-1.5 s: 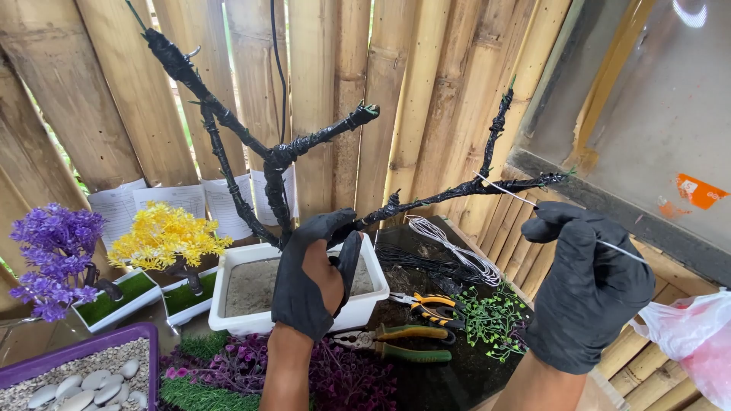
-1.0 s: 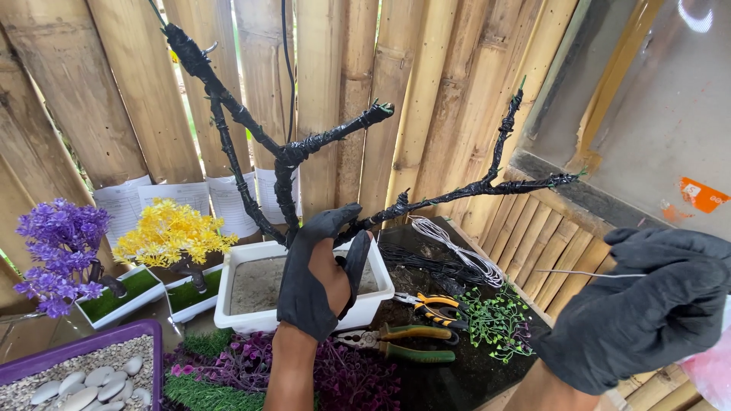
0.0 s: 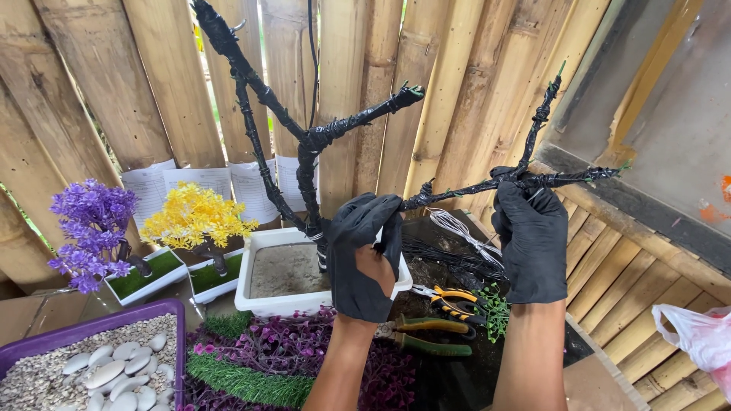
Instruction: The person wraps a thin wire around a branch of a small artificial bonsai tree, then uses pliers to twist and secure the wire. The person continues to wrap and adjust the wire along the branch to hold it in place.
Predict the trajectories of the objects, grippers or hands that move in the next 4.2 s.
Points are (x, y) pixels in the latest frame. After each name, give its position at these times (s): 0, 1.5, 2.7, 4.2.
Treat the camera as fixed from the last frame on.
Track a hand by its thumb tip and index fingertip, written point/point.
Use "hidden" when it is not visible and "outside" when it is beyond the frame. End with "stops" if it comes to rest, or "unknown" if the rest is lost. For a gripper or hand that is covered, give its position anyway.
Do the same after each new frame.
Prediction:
thin silver wire: (535, 195) (607, 188) (598, 194) (540, 197)
left hand: (410, 220)/(396, 194) (395, 218)/(391, 196) (407, 216)/(398, 190) (505, 201)/(507, 167)
right hand: (495, 182)/(500, 183) (584, 186)/(560, 186) (585, 187)/(554, 194) (542, 192)/(527, 185)

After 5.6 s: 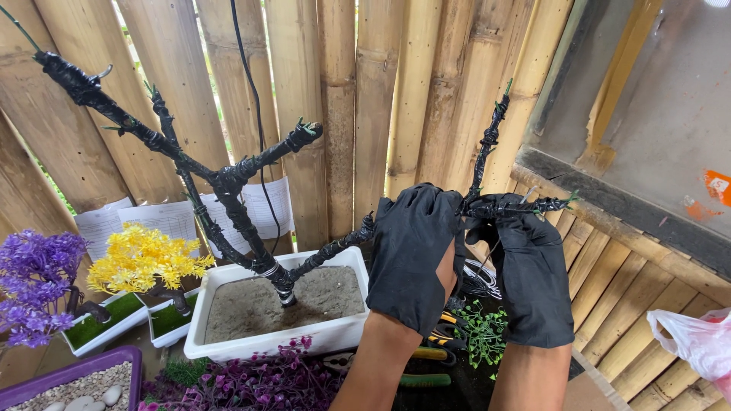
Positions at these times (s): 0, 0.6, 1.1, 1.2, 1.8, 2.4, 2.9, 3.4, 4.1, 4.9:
thin silver wire: hidden (517, 208) (598, 269) (619, 282) (349, 261) (369, 280) (369, 270) stops
left hand: (458, 230)/(456, 199) (464, 223)/(463, 192) (355, 237)/(372, 208) (320, 250)/(329, 211) (325, 262)/(350, 239) (338, 265)/(353, 274) (352, 275)/(359, 241) (364, 257)/(350, 232) (364, 245)/(348, 226) (350, 236)/(362, 256)
right hand: (500, 202)/(475, 214) (532, 203)/(506, 195) (699, 242)/(674, 242) (708, 265)/(654, 273) (401, 347)/(371, 327) (395, 295)/(389, 297) (398, 294)/(387, 303) (395, 299)/(377, 291) (389, 298)/(382, 283) (374, 292)/(371, 261)

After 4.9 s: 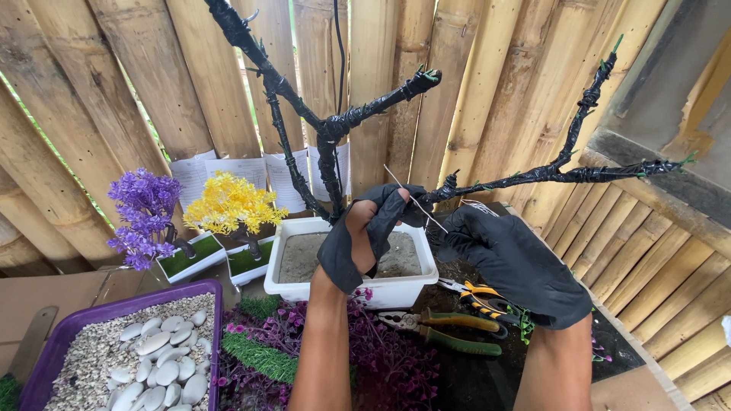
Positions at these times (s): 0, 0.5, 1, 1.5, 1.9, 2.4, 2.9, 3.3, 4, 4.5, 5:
thin silver wire: (429, 216) (430, 213) (426, 213) (423, 210) (426, 213) (427, 208) (422, 213) (423, 209) (431, 211) (431, 211) (432, 199)
left hand: (413, 186)/(420, 208) (408, 193)/(425, 186) (402, 191)/(418, 183) (404, 192)/(418, 184) (411, 194)/(421, 187) (405, 191)/(417, 187) (402, 192)/(412, 193) (404, 194)/(413, 194) (405, 193)/(411, 192) (407, 193)/(416, 204) (408, 193)/(419, 201)
right hand: (432, 238)/(430, 212) (452, 242)/(429, 235) (434, 239)/(423, 212) (429, 236)/(420, 204) (432, 239)/(422, 204) (444, 241)/(435, 229) (443, 235)/(426, 226) (444, 234)/(427, 222) (467, 242)/(445, 234) (456, 244)/(443, 235) (469, 212)/(455, 197)

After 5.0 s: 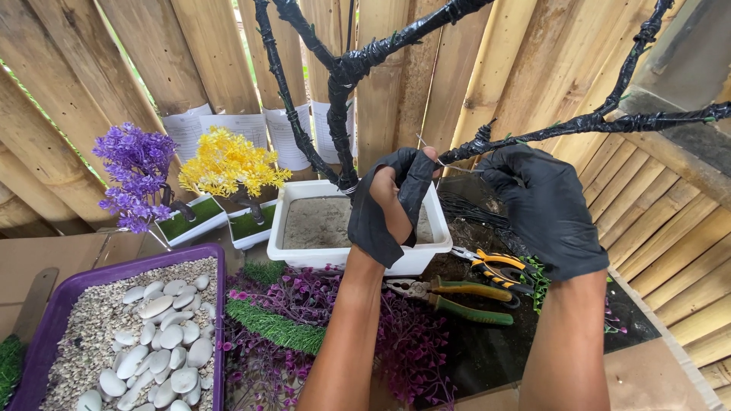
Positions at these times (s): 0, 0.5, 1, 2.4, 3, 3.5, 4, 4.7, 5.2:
thin silver wire: (455, 167) (459, 173) (457, 176) (442, 163) (441, 172) (438, 170) (444, 163) (455, 147) (455, 145)
left hand: (429, 159)/(438, 169) (431, 157)/(436, 175) (428, 159)/(433, 176) (434, 156)/(427, 180) (442, 145)/(436, 161) (440, 150)/(431, 151) (434, 157)/(440, 165) (446, 156)/(437, 186) (450, 158)/(435, 162)
right hand: (497, 183)/(481, 164) (492, 190)/(483, 187) (490, 192)/(487, 188) (468, 172)/(458, 148) (447, 175)/(449, 164) (448, 173)/(450, 159) (458, 172)/(468, 164) (474, 128)/(466, 120) (465, 135)/(480, 63)

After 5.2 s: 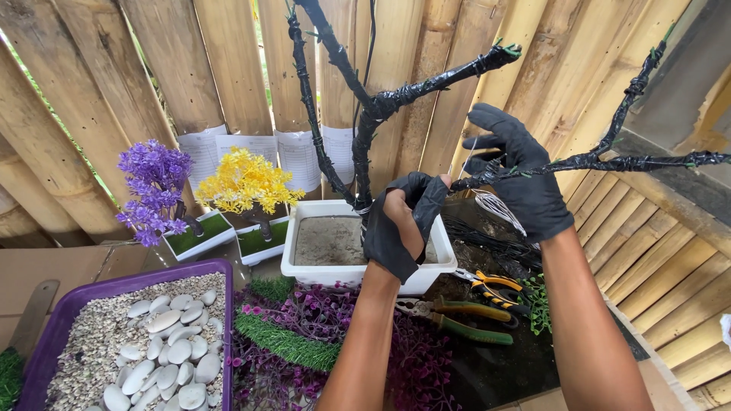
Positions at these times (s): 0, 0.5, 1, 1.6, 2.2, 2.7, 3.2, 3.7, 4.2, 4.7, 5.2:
left hand: (449, 183)/(435, 187) (431, 188)/(455, 198) (449, 187)/(449, 186) (453, 188)/(449, 206) (454, 188)/(452, 200) (453, 186)/(449, 196) (453, 188)/(451, 198) (449, 189)/(451, 182) (447, 188)/(453, 185) (445, 185)/(448, 181) (444, 187)/(446, 178)
right hand: (464, 163)/(477, 100) (599, 101)/(565, 125) (452, 141)/(447, 144) (442, 142)/(433, 134) (444, 141)/(442, 125) (446, 165)/(431, 150) (447, 135)/(443, 126) (439, 135)/(429, 133) (447, 123)/(440, 127) (456, 140)/(432, 151) (463, 140)/(434, 151)

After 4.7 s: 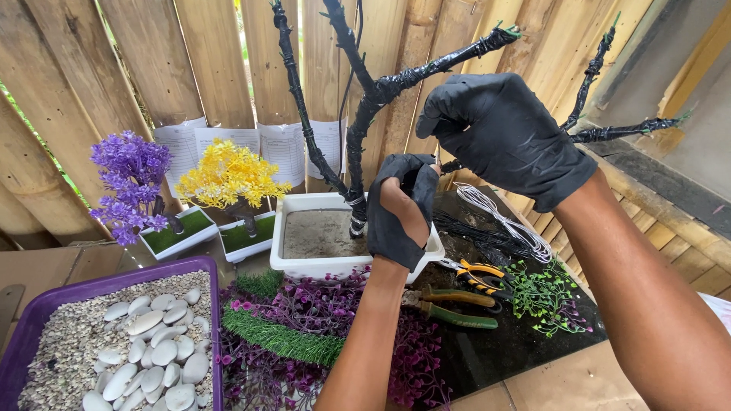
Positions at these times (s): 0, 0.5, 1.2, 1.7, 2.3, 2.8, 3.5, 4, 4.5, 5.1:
thin silver wire: (437, 154) (435, 152) (433, 144) (432, 143) (426, 164) (411, 160) (420, 156) (416, 158) (415, 158) (407, 156)
pliers with green and yellow handles: (431, 303) (431, 303) (431, 303) (431, 303) (431, 303) (431, 303) (431, 310) (461, 304) (543, 301) (460, 232)
left hand: (430, 167)/(432, 164) (429, 168)/(430, 161) (439, 168)/(423, 155) (441, 165)/(416, 155) (442, 167)/(421, 147) (433, 169)/(424, 158) (436, 179)/(436, 167) (432, 178)/(431, 165) (428, 177)/(429, 166) (423, 176)/(425, 165)
right hand: (442, 120)/(420, 130) (449, 119)/(422, 130) (436, 205)/(443, 201) (429, 187)/(428, 173) (418, 184)/(418, 171) (415, 188)/(420, 175) (454, 335)/(441, 311) (490, 325)/(487, 316) (536, 327)/(517, 317) (457, 265)/(461, 259)

